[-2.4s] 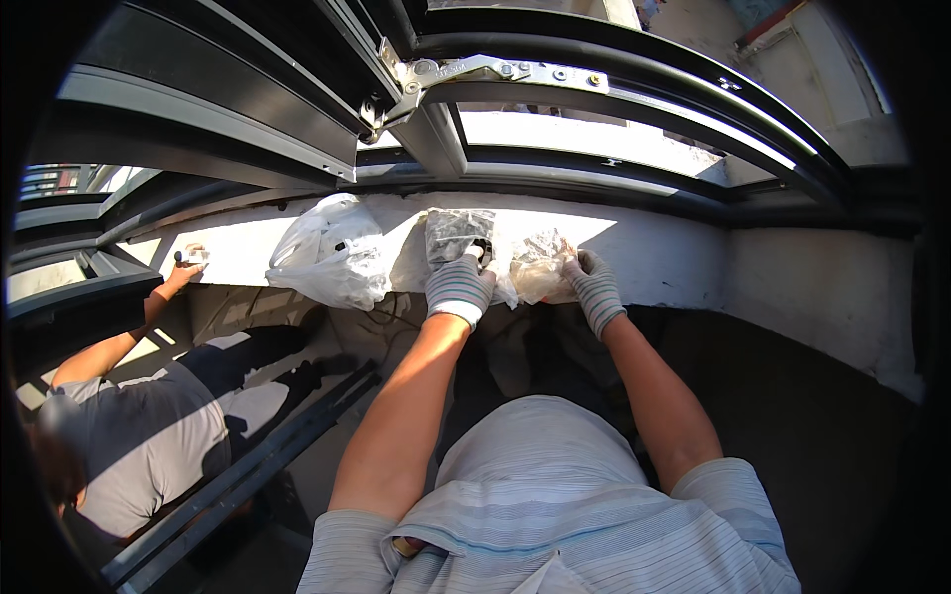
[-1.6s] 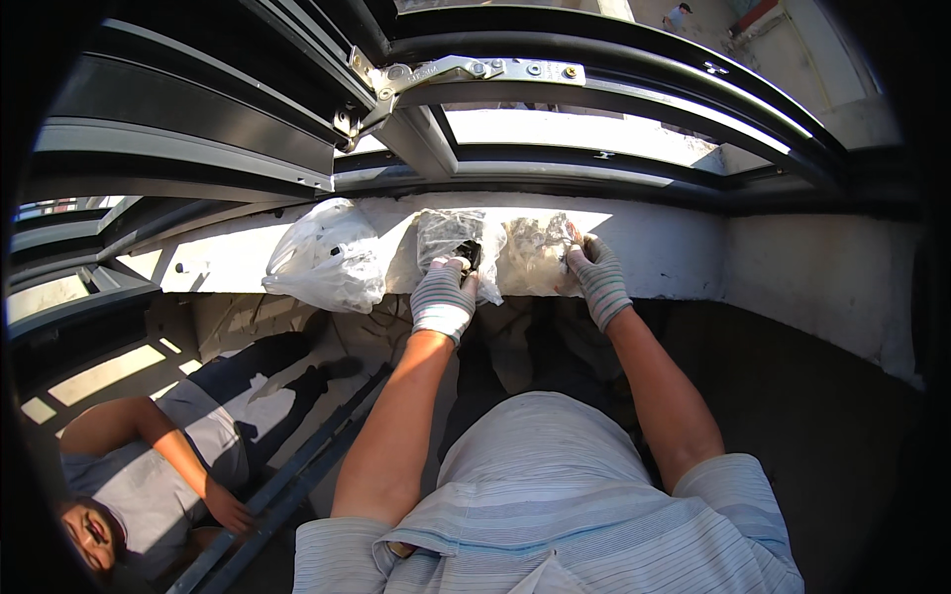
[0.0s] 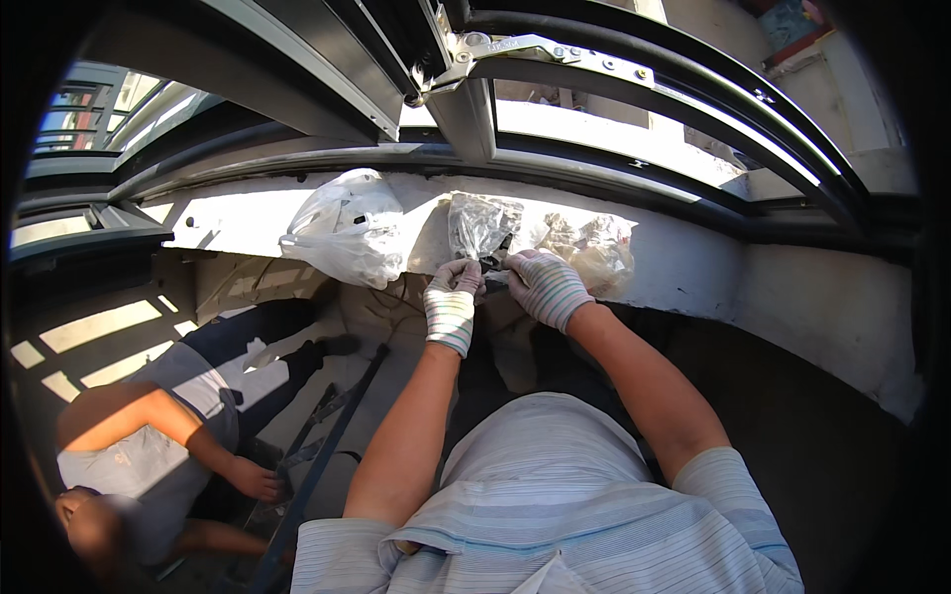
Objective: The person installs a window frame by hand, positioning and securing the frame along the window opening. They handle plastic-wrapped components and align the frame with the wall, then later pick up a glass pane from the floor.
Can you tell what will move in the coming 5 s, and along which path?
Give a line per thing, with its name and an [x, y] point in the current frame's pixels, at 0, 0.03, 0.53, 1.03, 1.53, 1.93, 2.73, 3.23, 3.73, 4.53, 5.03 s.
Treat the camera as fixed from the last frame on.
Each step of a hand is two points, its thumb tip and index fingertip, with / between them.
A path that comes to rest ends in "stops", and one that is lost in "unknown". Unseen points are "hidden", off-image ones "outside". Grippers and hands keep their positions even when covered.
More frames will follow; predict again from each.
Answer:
small black plastic clip: [496, 276] [494, 276] [511, 255] [574, 198] [565, 156] [583, 179] [548, 247] [543, 254] [514, 249] hidden hidden
left hand: [474, 264]/[473, 265] [473, 262]/[472, 265] [488, 258]/[493, 263] [502, 258]/[502, 256] [492, 289]/[490, 286] [518, 271]/[517, 266] [545, 261]/[537, 252] [533, 266]/[532, 252] [502, 268]/[488, 251] [454, 342]/[451, 338] [450, 343]/[446, 340]
right hand: [515, 274]/[509, 265] [512, 273]/[507, 263] [521, 254]/[518, 250] [580, 191]/[576, 190] [579, 165]/[559, 153] [609, 189]/[578, 179] [562, 255]/[550, 228] [551, 266]/[543, 242] [532, 244]/[532, 232] [532, 143]/[538, 148] [533, 141]/[543, 147]

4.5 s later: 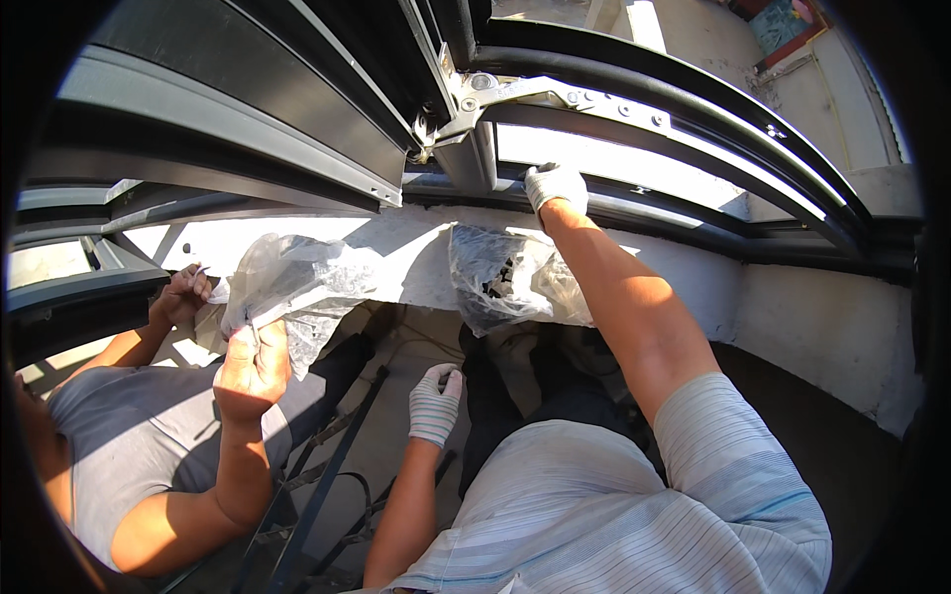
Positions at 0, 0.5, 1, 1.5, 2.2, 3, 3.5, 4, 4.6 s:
left hand: [456, 373]/[453, 368] [451, 374]/[447, 369] [450, 385]/[447, 383] [437, 383]/[439, 384] [387, 382]/[389, 385] [455, 417]/[457, 417] [455, 427]/[457, 427] [437, 432]/[438, 432] [433, 431]/[436, 431]
right hand: [532, 171]/[538, 175] [533, 168]/[543, 173] [540, 184]/[536, 173] [553, 224]/[550, 213] [523, 208]/[522, 169] [532, 210]/[512, 177] [520, 198]/[511, 177] [519, 199]/[510, 173] [519, 200]/[515, 181]

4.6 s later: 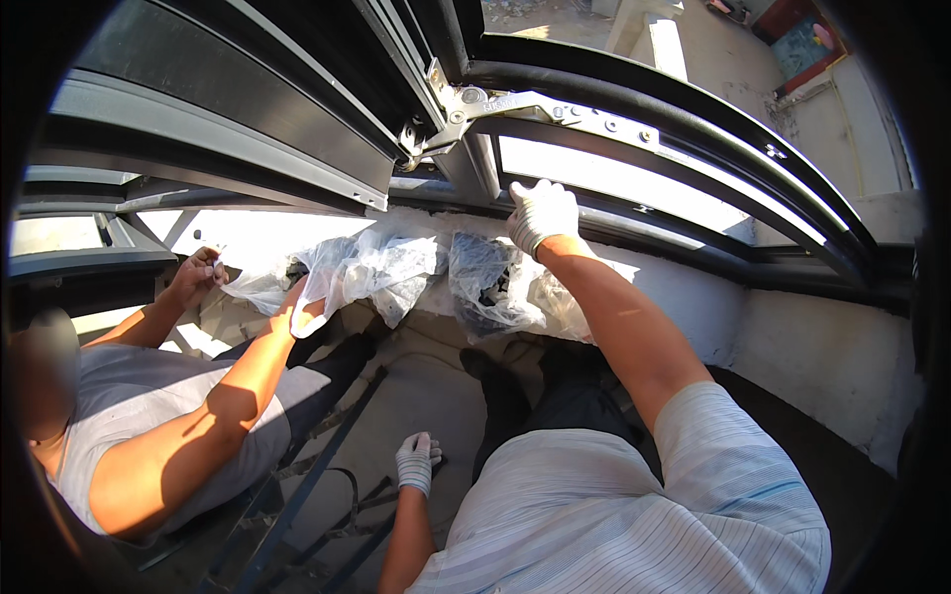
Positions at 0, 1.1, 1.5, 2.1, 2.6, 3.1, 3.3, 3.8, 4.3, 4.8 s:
left hand: [424, 433]/[427, 433] [427, 431]/[430, 432] [427, 428]/[429, 429] [428, 427]/[429, 428] [429, 422]/[430, 422] [475, 297]/[471, 291] [506, 242]/[500, 229] [522, 223]/[511, 186] [521, 214]/[513, 185] [440, 309]/[434, 295]
right hand: [522, 212]/[520, 193] [532, 216]/[518, 183] [540, 216]/[531, 183] [546, 217]/[535, 183] [563, 225]/[554, 193] [618, 280]/[616, 258] [626, 304]/[625, 283] [640, 332]/[643, 311] [644, 330]/[647, 309] [572, 302]/[567, 291]

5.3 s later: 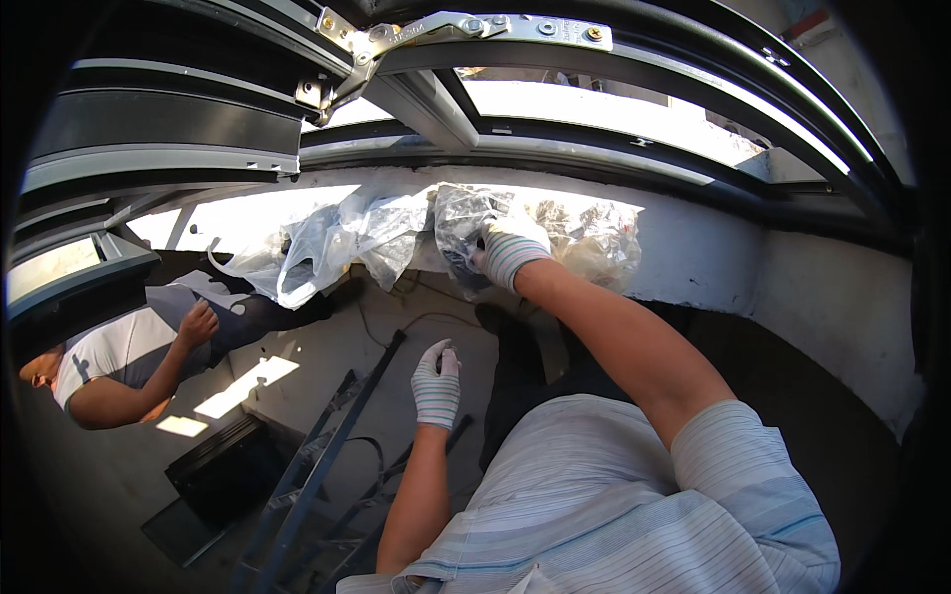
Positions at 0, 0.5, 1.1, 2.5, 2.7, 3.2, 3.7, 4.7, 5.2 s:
small black plastic clip: hidden [531, 265] [593, 265] hidden hidden hidden hidden hidden hidden
left hand: [449, 350]/[451, 341] [472, 318]/[472, 306] [581, 289]/[580, 262] [532, 311]/[526, 297] [526, 318]/[518, 304] [515, 323]/[509, 310] [517, 317]/[512, 305] [517, 330]/[510, 316] [507, 339]/[500, 327]
right hand: [473, 253]/[488, 237] [530, 287]/[530, 248] [595, 295]/[592, 249] [726, 175]/[742, 185] [727, 176]/[744, 186] [739, 208]/[741, 186] [739, 205]/[735, 185] [719, 207]/[718, 190] [497, 250]/[490, 241]

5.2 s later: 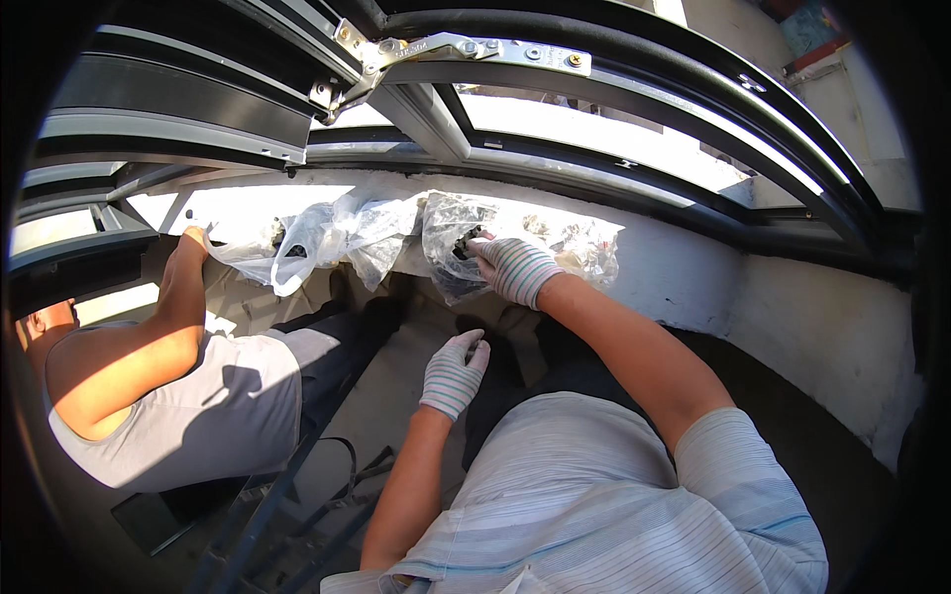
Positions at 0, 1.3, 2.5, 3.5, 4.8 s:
white plastic carrier bag: [309, 244] [309, 244] [309, 222] [305, 228] [298, 230]
left hand: [484, 344]/[478, 333] [400, 324]/[399, 314] [335, 228]/[322, 215] [318, 246]/[317, 236] [386, 328]/[415, 323]
right hand: [480, 258]/[474, 249] [486, 240]/[496, 217] [544, 317]/[548, 301] [537, 316]/[542, 301] [429, 325]/[425, 299]

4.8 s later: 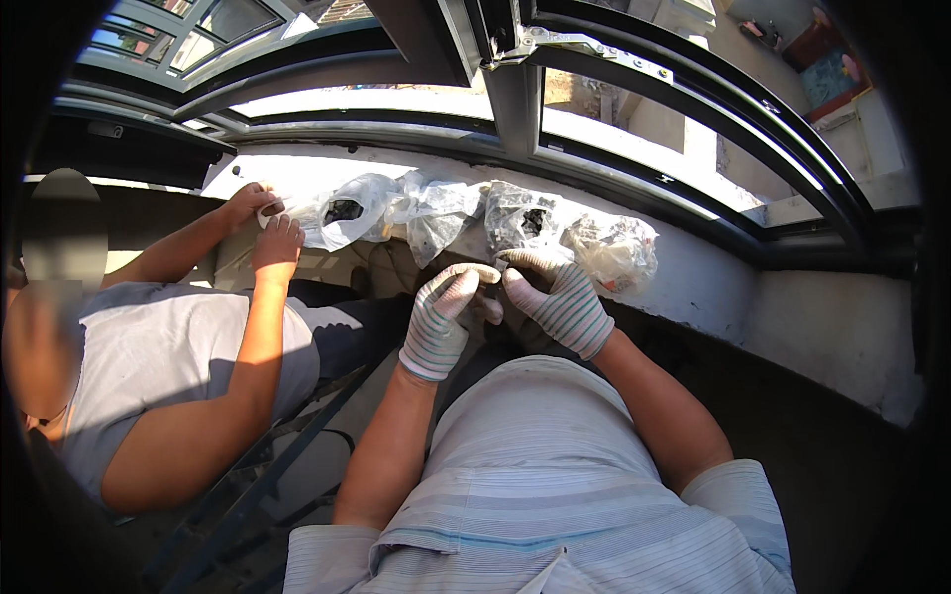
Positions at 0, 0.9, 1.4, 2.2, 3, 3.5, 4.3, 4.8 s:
small black plastic clip: [501, 266] [579, 266] [600, 269] [575, 270] [518, 269] [512, 254] [521, 267] [527, 276]
dark rectangular spacer block: hidden hidden hidden hidden hidden hidden [455, 338] [482, 309]
left hand: [468, 275]/[492, 278] [581, 288]/[573, 252] [592, 264]/[583, 259] [530, 278]/[541, 281] [445, 304]/[457, 297] [461, 295]/[472, 279] [450, 318]/[461, 302] [469, 294]/[485, 265]
right hand: [509, 278]/[502, 259] [590, 259]/[568, 262] [614, 268]/[599, 274] [588, 266]/[576, 278] [538, 268]/[530, 275] [532, 251]/[526, 254] [361, 171]/[365, 155] [530, 292]/[518, 272]

